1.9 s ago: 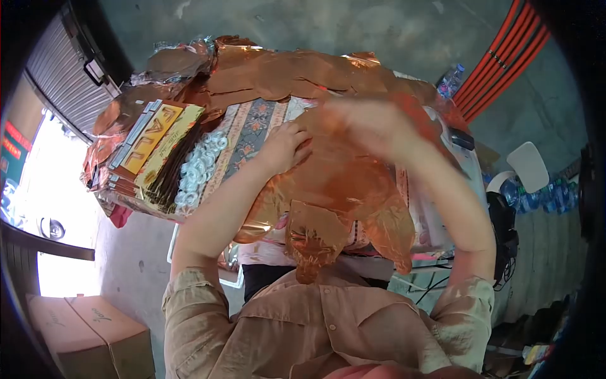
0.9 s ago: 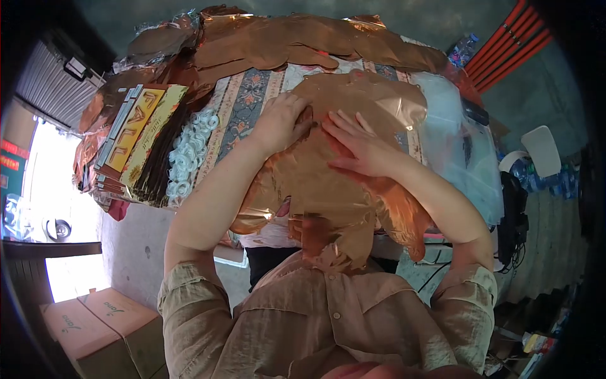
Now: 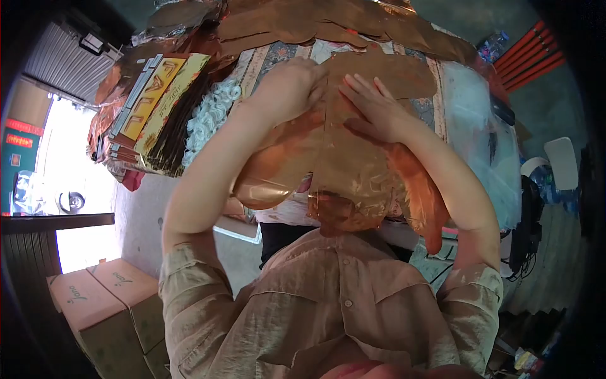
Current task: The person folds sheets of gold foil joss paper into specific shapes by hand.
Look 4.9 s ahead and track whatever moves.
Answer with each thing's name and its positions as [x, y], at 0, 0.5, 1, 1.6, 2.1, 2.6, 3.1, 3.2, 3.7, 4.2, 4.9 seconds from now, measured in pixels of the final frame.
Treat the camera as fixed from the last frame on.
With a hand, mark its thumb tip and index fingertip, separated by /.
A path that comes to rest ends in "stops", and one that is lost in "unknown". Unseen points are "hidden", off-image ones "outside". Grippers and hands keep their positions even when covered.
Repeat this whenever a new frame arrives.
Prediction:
left hand: [319, 91]/[324, 74] [308, 218]/[311, 209] [311, 209]/[316, 213] [310, 208]/[315, 211] [312, 211]/[319, 214] [309, 209]/[317, 209] stops

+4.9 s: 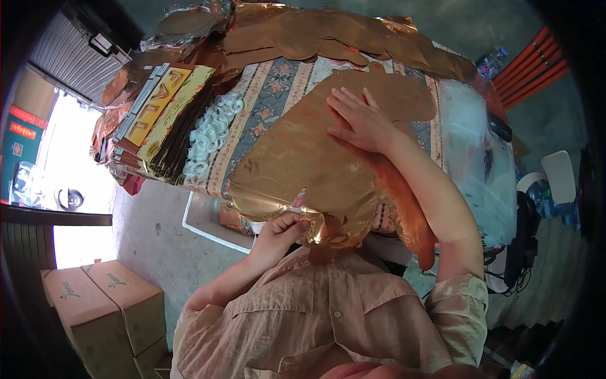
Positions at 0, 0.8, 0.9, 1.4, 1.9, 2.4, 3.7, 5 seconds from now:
large copper-gold foil sheet: [328, 157] [335, 158] [334, 158] [331, 158] [334, 158] [334, 157] [351, 154] [361, 156]
left hand: [303, 223]/[310, 223] [304, 233]/[303, 241] [303, 232]/[302, 241] [297, 238]/[301, 241] [325, 162]/[323, 154] [328, 135]/[335, 125] [329, 134]/[333, 121] [376, 111]/[381, 99]

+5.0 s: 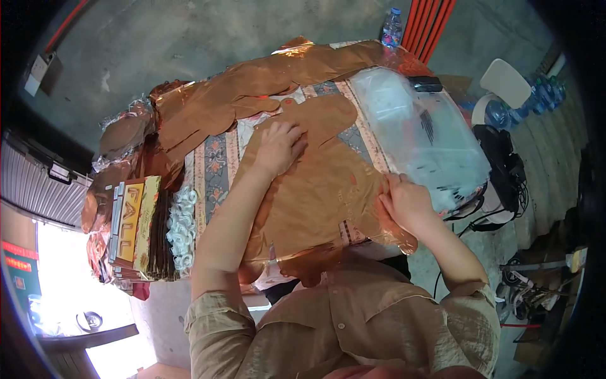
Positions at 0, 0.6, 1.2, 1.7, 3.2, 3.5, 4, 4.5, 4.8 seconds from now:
large copper-gold foil sheet: [308, 189] [296, 194] [293, 198] [290, 200] [292, 197] [286, 194] [289, 189] [283, 188] [274, 194]
left hand: [303, 143]/[303, 130] [301, 143]/[302, 131] [301, 142]/[301, 128] [298, 144]/[294, 137] [297, 143]/[291, 146] [272, 119]/[276, 114] [299, 131]/[304, 122] [282, 113]/[280, 103] [246, 146]/[242, 136]
right hand: [384, 197]/[391, 180] [290, 221]/[299, 209] [316, 184]/[316, 151] [306, 196]/[308, 156] [302, 187]/[306, 150] stops

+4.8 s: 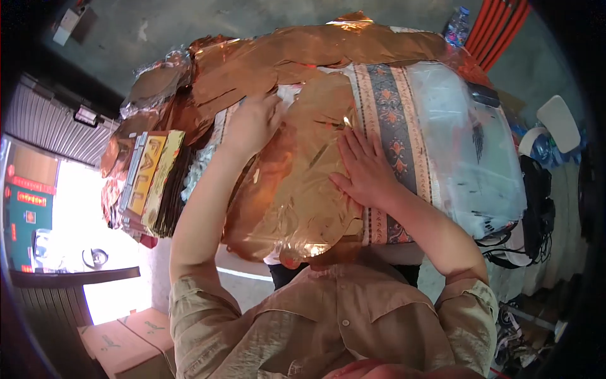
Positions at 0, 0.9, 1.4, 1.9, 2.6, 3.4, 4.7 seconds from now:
large copper-gold foil sheet: [303, 172] [303, 187] [302, 183] [299, 186] [315, 184] [319, 178] [322, 174]
left hand: [282, 116]/[280, 104] [261, 183]/[254, 176] [243, 182]/[239, 171] [227, 238]/[224, 241] [279, 259]/[271, 255] [291, 221]/[287, 202] [308, 187]/[308, 161]

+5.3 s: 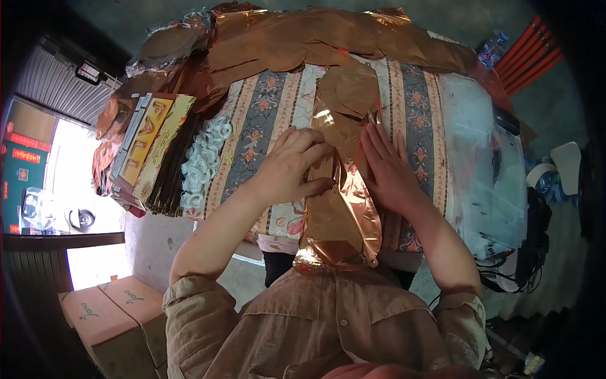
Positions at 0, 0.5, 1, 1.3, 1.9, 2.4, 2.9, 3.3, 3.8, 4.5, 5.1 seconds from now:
large copper-gold foil sheet: [343, 169] [343, 169] [342, 172] [341, 171] [342, 172] [343, 172] [340, 193] [340, 202] [343, 206] [346, 211] [344, 152]
left hand: [327, 184]/[332, 151] [328, 189]/[331, 151] [327, 189]/[329, 152] [327, 189]/[329, 152] [326, 187]/[328, 150] [307, 203]/[316, 192] [298, 244]/[315, 222] [303, 244]/[316, 232] [303, 231]/[312, 223] [305, 232]/[319, 221] [323, 174]/[324, 168]
right hand: [361, 173]/[365, 131] [364, 172]/[365, 130] [362, 159]/[366, 127] [365, 161]/[371, 123] [352, 202]/[341, 160] [351, 202]/[340, 160] unknown

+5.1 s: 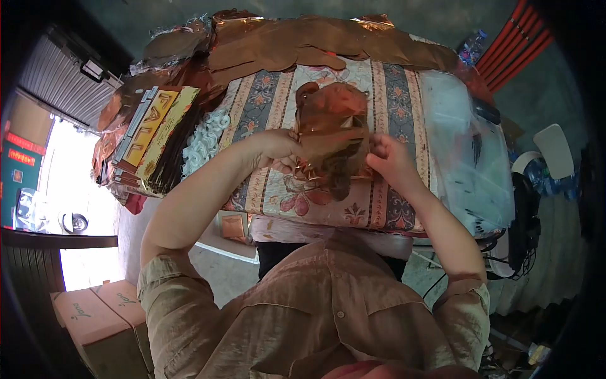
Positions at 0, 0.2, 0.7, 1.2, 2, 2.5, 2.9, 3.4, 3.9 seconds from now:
left hand: [313, 156]/[313, 154] [313, 158]/[312, 153] [298, 175]/[299, 149] [304, 191]/[316, 172] [283, 162]/[293, 150] [287, 160]/[301, 147] [291, 147]/[302, 134] [301, 172]/[303, 126] [303, 173]/[300, 122]
right hand: [365, 156]/[363, 137] [362, 154]/[364, 135] [360, 153]/[363, 135] [367, 145]/[371, 125] [338, 177]/[346, 130] [336, 177]/[346, 130] [338, 178]/[345, 129] [336, 178]/[345, 129] [365, 155]/[365, 122]

